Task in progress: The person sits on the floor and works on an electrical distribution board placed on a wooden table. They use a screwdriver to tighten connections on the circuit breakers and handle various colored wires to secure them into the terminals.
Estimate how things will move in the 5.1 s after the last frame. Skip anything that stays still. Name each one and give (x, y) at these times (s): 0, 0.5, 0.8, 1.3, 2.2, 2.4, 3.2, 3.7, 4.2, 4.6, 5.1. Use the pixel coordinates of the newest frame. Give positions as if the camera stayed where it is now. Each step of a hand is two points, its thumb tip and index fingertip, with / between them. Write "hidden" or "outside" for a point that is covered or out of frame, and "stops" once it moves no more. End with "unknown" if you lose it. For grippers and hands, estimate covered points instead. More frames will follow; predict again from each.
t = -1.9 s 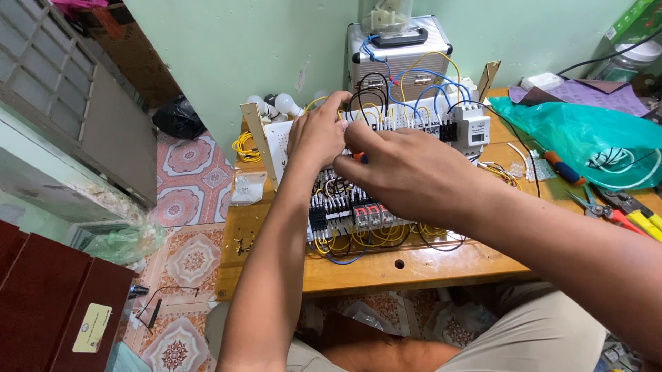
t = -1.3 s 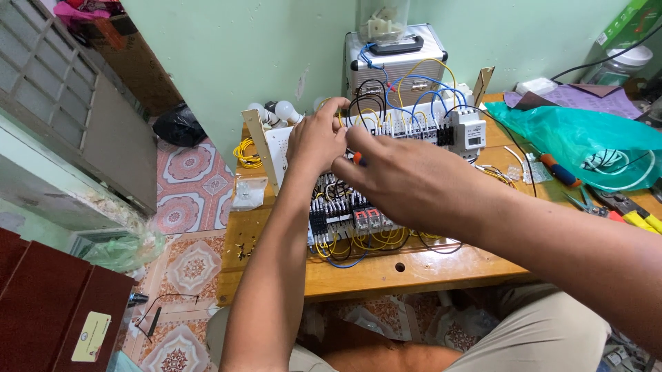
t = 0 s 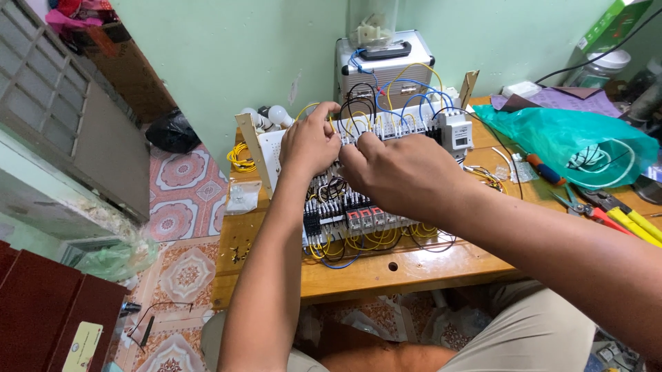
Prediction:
orange and blue screwdriver: (417, 159) (507, 154) (513, 218) (524, 251) (554, 166) (580, 157) (399, 178) (393, 164) (385, 173) (383, 167) (357, 165)
short yellow jumper wire: (306, 106) (294, 97) (365, 150) (489, 241) hidden hidden hidden hidden hidden hidden hidden
left hand: (336, 136)/(339, 109) (337, 115)/(337, 94) (441, 198)/(451, 175) (493, 251)/(508, 225) (332, 122)/(332, 119) (342, 131)/(338, 120) (345, 134)/(340, 127) (347, 135)/(341, 128) (347, 136)/(341, 127) (344, 134)/(340, 126) (340, 127)/(339, 113)
right hand: (361, 166)/(363, 159) (478, 151)/(491, 153) (479, 216)/(474, 202) (493, 245)/(496, 244) (543, 168)/(549, 169) (608, 176)/(601, 171) (395, 185)/(380, 193) (393, 175)/(375, 163) (373, 178)/(364, 175) (355, 169)/(367, 169) (367, 183)/(351, 174)

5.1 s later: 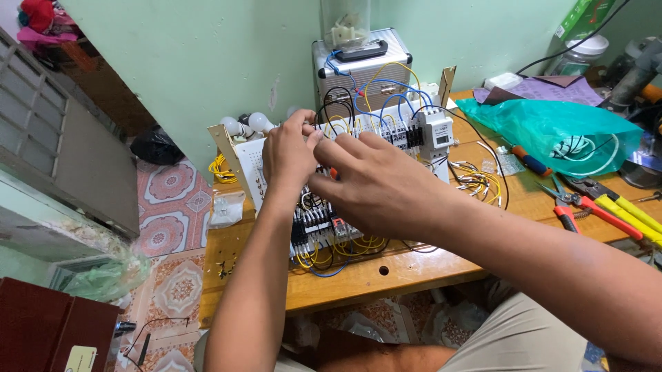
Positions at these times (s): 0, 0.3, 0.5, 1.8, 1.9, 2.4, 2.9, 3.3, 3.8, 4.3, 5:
orange and blue screwdriver: (331, 173) (324, 166) hidden hidden (337, 162) (353, 161) (372, 159) (390, 157) (469, 165) (376, 179) (343, 170)
left hand: (317, 132)/(315, 119) (309, 133)/(312, 114) (310, 141)/(314, 121) (322, 143)/(316, 120) (323, 143)/(316, 119) (322, 144)/(315, 119) (322, 144)/(316, 118) (315, 134)/(316, 118) (321, 121)/(325, 114) (322, 143)/(316, 93) (324, 144)/(319, 97)
right hand: (344, 191)/(325, 183) (345, 181)/(324, 170) (340, 182)/(322, 168) (338, 175)/(338, 161) (347, 179)/(340, 172) (339, 186)/(341, 176) (327, 176)/(346, 179) (366, 163)/(383, 150) (462, 174)/(475, 152) (361, 184)/(368, 169) (325, 182)/(365, 174)

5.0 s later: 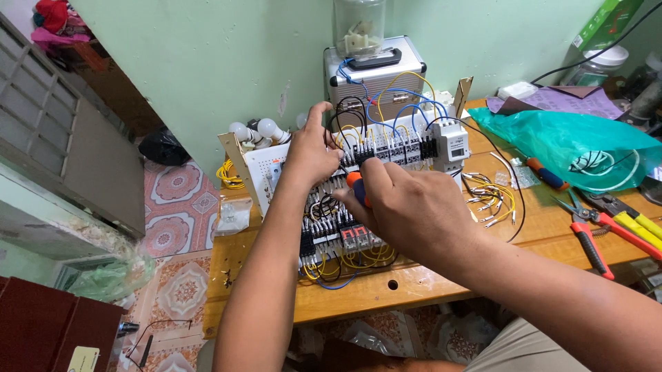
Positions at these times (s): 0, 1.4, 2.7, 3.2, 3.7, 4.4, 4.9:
orange and blue screwdriver: (358, 186) (361, 177) (358, 198) (364, 193) (395, 193) (371, 213) (363, 194)
left hand: (335, 154)/(332, 107) (324, 144)/(335, 115) (338, 145)/(337, 115) (337, 149)/(340, 120) (337, 153)/(340, 123) (339, 152)/(340, 120) (339, 150)/(338, 117)
right hand: (339, 197)/(380, 191) (367, 198)/(364, 188) (367, 199)/(368, 193) (370, 198)/(379, 189) (382, 195)/(395, 180) (366, 231)/(372, 224) (357, 197)/(364, 185)

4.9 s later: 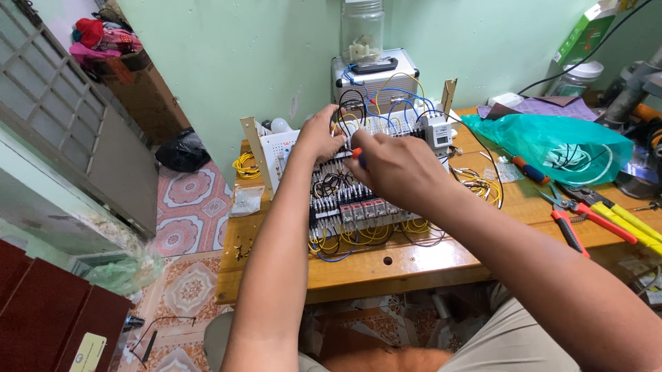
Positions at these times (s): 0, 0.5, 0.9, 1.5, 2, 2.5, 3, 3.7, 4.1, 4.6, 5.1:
right hand: (354, 158)/(360, 150) (353, 156)/(352, 141) (357, 165)/(347, 155) (358, 164)/(351, 154) (367, 159)/(359, 156) (372, 151)/(362, 142) (375, 162)/(363, 157) (369, 157)/(372, 153) (377, 164)/(380, 155) (359, 164)/(365, 157) (376, 155)/(382, 152)

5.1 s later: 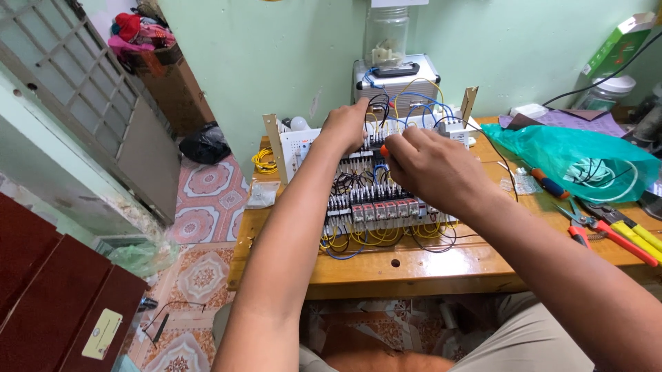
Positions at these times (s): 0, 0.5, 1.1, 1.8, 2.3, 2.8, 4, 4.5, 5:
right hand: (389, 154)/(395, 151) (370, 160)/(396, 160) (373, 165)/(374, 151) (379, 168)/(366, 159) (374, 167)/(367, 158) (387, 157)/(387, 149) (392, 158)/(383, 153) (390, 154)/(391, 150) (385, 157)/(394, 155)

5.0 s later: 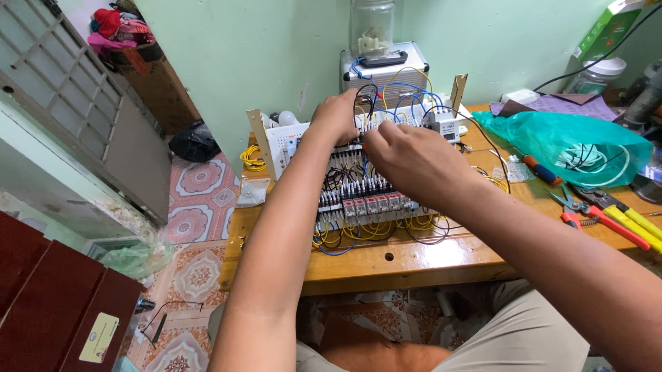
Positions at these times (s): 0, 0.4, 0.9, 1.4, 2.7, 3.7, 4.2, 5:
orange and blue screwdriver: hidden (370, 149) (377, 150) (369, 161) (368, 161) (354, 159) (375, 153) (364, 154)
left hand: (357, 135)/(354, 100) (355, 134)/(353, 98) (358, 134)/(355, 97) (357, 133)/(354, 98) (365, 183)/(354, 146) (374, 161)/(354, 152) (375, 163)/(393, 151) (376, 159)/(365, 144)
right hand: (371, 151)/(380, 149) (374, 152)/(385, 149) (384, 157)/(387, 150) (367, 179)/(378, 171) (357, 169)/(365, 153) (352, 118)/(357, 105) (349, 121)/(349, 103) (349, 129)/(358, 123)

